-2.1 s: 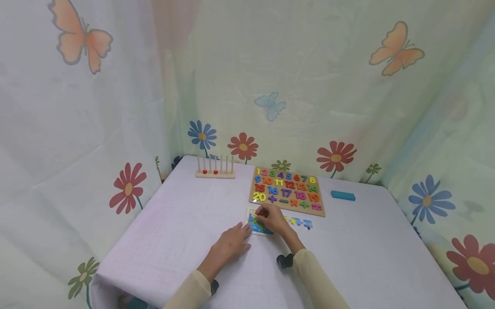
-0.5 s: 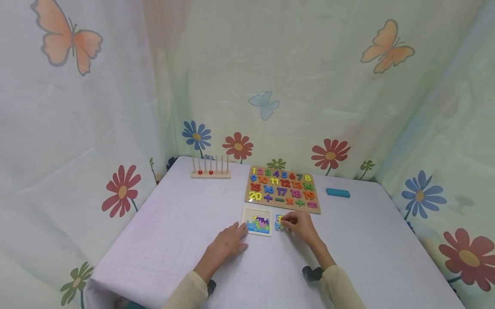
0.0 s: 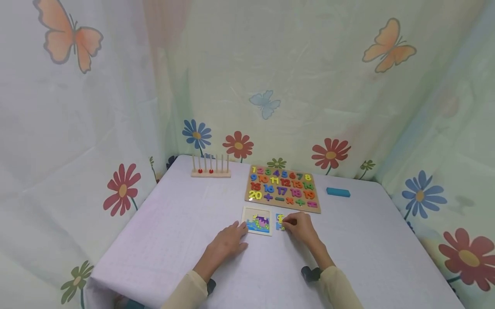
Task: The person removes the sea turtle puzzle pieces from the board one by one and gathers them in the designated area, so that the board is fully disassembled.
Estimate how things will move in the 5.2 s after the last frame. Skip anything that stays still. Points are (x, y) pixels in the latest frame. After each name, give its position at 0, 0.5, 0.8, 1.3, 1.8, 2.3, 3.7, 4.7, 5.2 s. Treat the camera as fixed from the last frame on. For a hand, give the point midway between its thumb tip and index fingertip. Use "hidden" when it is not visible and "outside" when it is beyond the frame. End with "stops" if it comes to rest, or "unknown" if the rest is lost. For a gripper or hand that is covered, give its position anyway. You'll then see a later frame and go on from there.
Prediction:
right hand: (293, 224) (292, 226) (294, 227) (295, 227) (294, 228) (294, 228) (286, 220) (266, 218) (267, 219)

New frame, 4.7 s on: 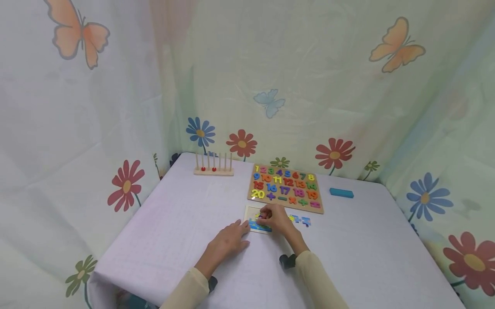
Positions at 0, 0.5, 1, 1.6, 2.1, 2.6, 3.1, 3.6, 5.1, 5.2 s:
green and purple puzzle piece: (261, 219) (262, 219) (261, 219) (261, 217) (261, 217) (261, 217) (260, 217) (265, 216) (295, 226) (295, 226)
right hand: (269, 217) (269, 218) (269, 218) (270, 217) (269, 217) (269, 215) (270, 213) (277, 211) (309, 219) (309, 221)

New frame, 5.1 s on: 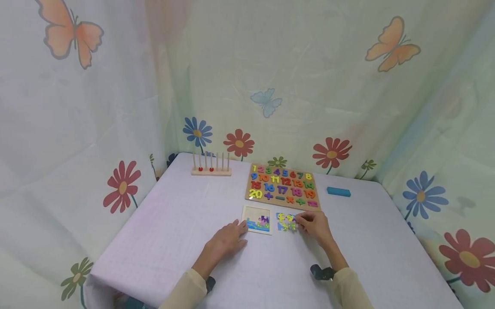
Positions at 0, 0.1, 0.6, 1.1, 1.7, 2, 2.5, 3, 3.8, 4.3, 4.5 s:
right hand: (307, 219) (307, 220) (308, 223) (308, 224) (307, 224) (305, 228) (302, 223) (281, 213) (273, 220) stops

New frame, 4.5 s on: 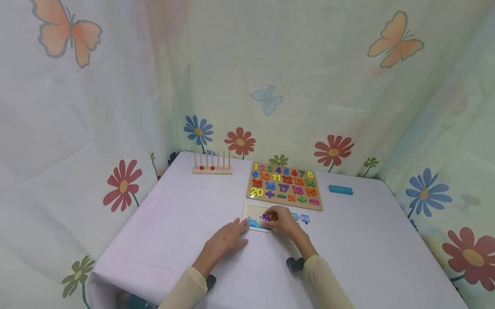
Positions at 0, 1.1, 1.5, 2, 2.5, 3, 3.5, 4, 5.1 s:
purple turtle shell puzzle piece: (266, 217) (266, 217) (265, 216) (268, 217) (282, 216) (299, 220) (307, 225) (307, 226) hidden
right hand: (274, 220) (274, 218) (277, 214) (281, 212) (297, 211) (314, 216) (322, 220) (323, 223) (299, 209)

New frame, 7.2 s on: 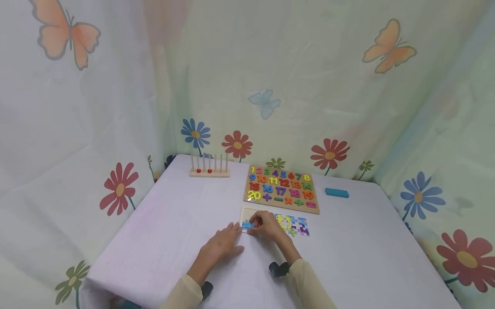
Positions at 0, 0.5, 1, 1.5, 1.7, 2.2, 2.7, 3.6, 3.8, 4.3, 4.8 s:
blue corner puzzle piece: (247, 226) (247, 226) (247, 226) (247, 225) (247, 225) (248, 225) (249, 226) (252, 227) (256, 225) (268, 225) (279, 231)
right hand: (259, 227) (259, 227) (259, 227) (260, 227) (260, 226) (261, 223) (263, 223) (267, 224) (270, 223) (282, 222) (292, 227)

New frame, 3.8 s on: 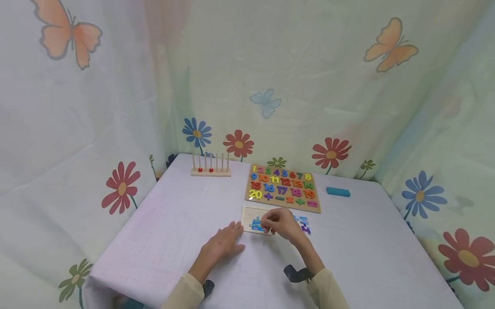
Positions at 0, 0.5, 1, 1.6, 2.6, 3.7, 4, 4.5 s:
blue corner puzzle piece: (258, 224) (269, 224) (281, 230) (285, 236) (284, 237) (282, 239) hidden hidden
right hand: (272, 222) (284, 221) (294, 226) (299, 233) (299, 235) (282, 227) (270, 225) (265, 226)

